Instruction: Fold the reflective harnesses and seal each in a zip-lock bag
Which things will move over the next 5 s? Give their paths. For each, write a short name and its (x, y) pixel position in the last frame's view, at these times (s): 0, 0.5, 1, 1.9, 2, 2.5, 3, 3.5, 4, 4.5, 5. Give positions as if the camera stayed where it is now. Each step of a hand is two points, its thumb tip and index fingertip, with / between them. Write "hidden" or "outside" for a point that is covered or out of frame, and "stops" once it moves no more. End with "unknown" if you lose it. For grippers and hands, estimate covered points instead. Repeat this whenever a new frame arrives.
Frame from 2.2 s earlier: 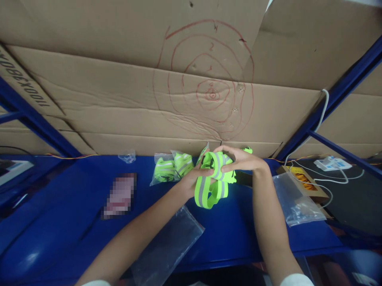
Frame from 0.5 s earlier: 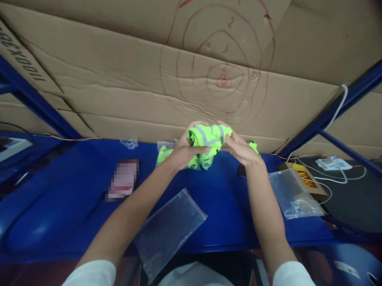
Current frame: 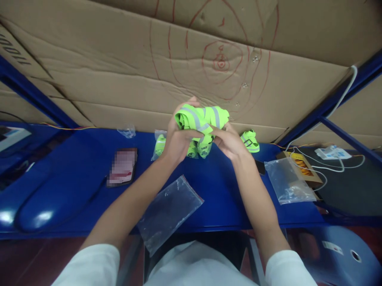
neon reflective harness: (202, 121) (212, 159) (221, 170) (226, 170) (225, 170) (224, 172) (219, 175) (217, 178) (217, 178) (211, 177) (205, 172)
clear zip-lock bag: (169, 213) (169, 213) (180, 194) (199, 171) (199, 171) (195, 175) (193, 177) (191, 176) (193, 177) (192, 177) (192, 173)
left hand: (202, 131)/(197, 105) (207, 175)/(201, 144) (197, 197)/(195, 170) (219, 186)/(222, 160) (219, 192)/(221, 159) (214, 186)/(220, 162) (216, 189)/(213, 159) (211, 189)/(212, 157) (216, 195)/(210, 171) (211, 188)/(209, 165) (213, 179)/(211, 160)
right hand: (205, 123)/(202, 115) (209, 162)/(220, 155) (220, 168)/(218, 161) (223, 170)/(227, 161) (223, 169)/(229, 160) (220, 167)/(223, 163) (217, 180)/(216, 165) (215, 180)/(215, 177) (214, 177)/(215, 171) (215, 185)/(215, 174) (211, 181)/(207, 179)

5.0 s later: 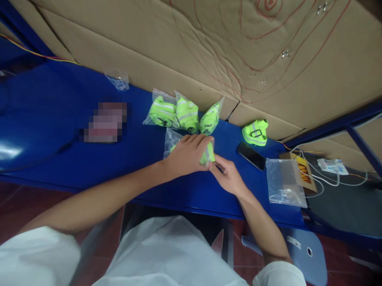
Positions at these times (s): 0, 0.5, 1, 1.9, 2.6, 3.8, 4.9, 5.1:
neon reflective harness: (204, 154) (184, 170) (173, 178) (181, 172) (185, 170) (181, 189) (182, 183) (183, 181)
clear zip-lock bag: (189, 151) (185, 166) (177, 176) (184, 170) (188, 167) (186, 187) (186, 180) (186, 178)
left hand: (210, 163)/(212, 142) (207, 177)/(213, 161) (204, 166)/(206, 159) (203, 152)/(205, 150) (200, 142)/(204, 150) (207, 164)/(209, 167) (204, 156)/(203, 162) (203, 152)/(205, 159)
right hand: (208, 165)/(204, 162) (204, 182)/(199, 170) (200, 186)/(194, 170) (212, 161)/(212, 160) (215, 156)/(218, 163) (209, 169)/(208, 169) (216, 154)/(213, 156) (206, 164)/(207, 165)

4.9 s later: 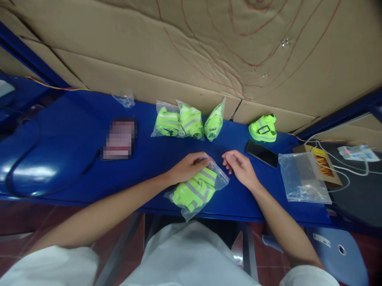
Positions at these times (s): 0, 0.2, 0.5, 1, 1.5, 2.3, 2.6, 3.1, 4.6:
neon reflective harness: (195, 190) (195, 187) (196, 187) (197, 187) (197, 188) (199, 189) (199, 190) (200, 191) (200, 179)
clear zip-lock bag: (198, 186) (197, 184) (198, 184) (199, 185) (199, 187) (199, 187) (200, 188) (200, 189) (201, 176)
left hand: (213, 160)/(213, 166) (211, 157)/(213, 163) (209, 154)/(211, 160) (210, 157)/(211, 157) (212, 160)/(211, 162) (209, 160)/(210, 162) (210, 160)/(210, 161) (212, 162)/(212, 163) (202, 148)/(201, 145)
right hand: (225, 157)/(221, 159) (215, 168)/(217, 169) (216, 166)/(219, 170) (217, 164)/(217, 167) (212, 167)/(216, 166) (214, 166)/(216, 168) (214, 166)/(215, 167) (215, 168)/(216, 170) (218, 162)/(220, 164)

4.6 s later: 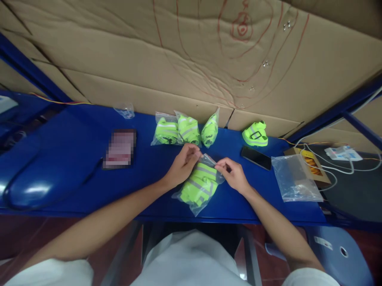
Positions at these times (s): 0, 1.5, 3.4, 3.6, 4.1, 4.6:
neon reflective harness: (199, 184) (222, 138) stops
clear zip-lock bag: (200, 182) (223, 136) stops
neon reflective harness with black buckles: (255, 134) (255, 134) (252, 161) (234, 177) (233, 180) (224, 181)
left hand: (200, 154)/(199, 152) (211, 175)/(214, 174) (193, 194)/(207, 165) (187, 177)/(197, 154) (187, 188)/(192, 156) (178, 198)/(184, 169)
right hand: (216, 167)/(217, 169) (259, 144)/(267, 134) (314, 131)/(277, 128) (271, 177)/(271, 163) (209, 195)/(210, 167) (205, 205)/(198, 180)

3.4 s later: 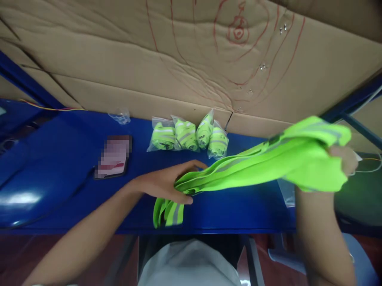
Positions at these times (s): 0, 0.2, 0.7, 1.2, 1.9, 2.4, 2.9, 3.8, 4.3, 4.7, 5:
neon reflective harness with black buckles: (254, 167) (235, 183) (234, 187) (225, 187) (212, 189) (206, 189) (204, 180) (228, 184) (214, 184) (207, 198) (211, 193)
left hand: (191, 205)/(206, 172) (185, 185)/(195, 160) (185, 197)/(191, 162) (176, 208)/(182, 176) (159, 211)/(168, 183) (157, 218)/(165, 187) (166, 206)/(188, 191) (185, 225)/(191, 197) (202, 164)/(202, 166) (199, 183)/(200, 184) (209, 186)/(210, 167)
right hand: (320, 136)/(278, 133) (274, 183)/(272, 168) (209, 204)/(209, 174) (205, 214)/(197, 187) (225, 205)/(219, 182) (242, 195)/(239, 178) (258, 183)/(256, 168) (202, 198)/(193, 188) (233, 162)/(239, 139) (206, 197)/(205, 166) (210, 183)/(217, 162)

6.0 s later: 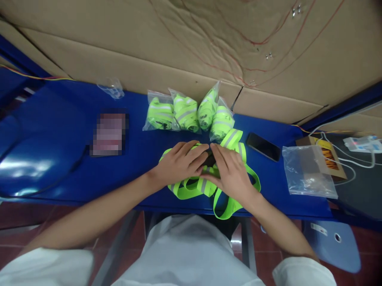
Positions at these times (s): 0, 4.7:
left hand: (203, 164)/(209, 154) (100, 135)/(97, 100)
right hand: (203, 173)/(209, 144) (332, 182)/(342, 163)

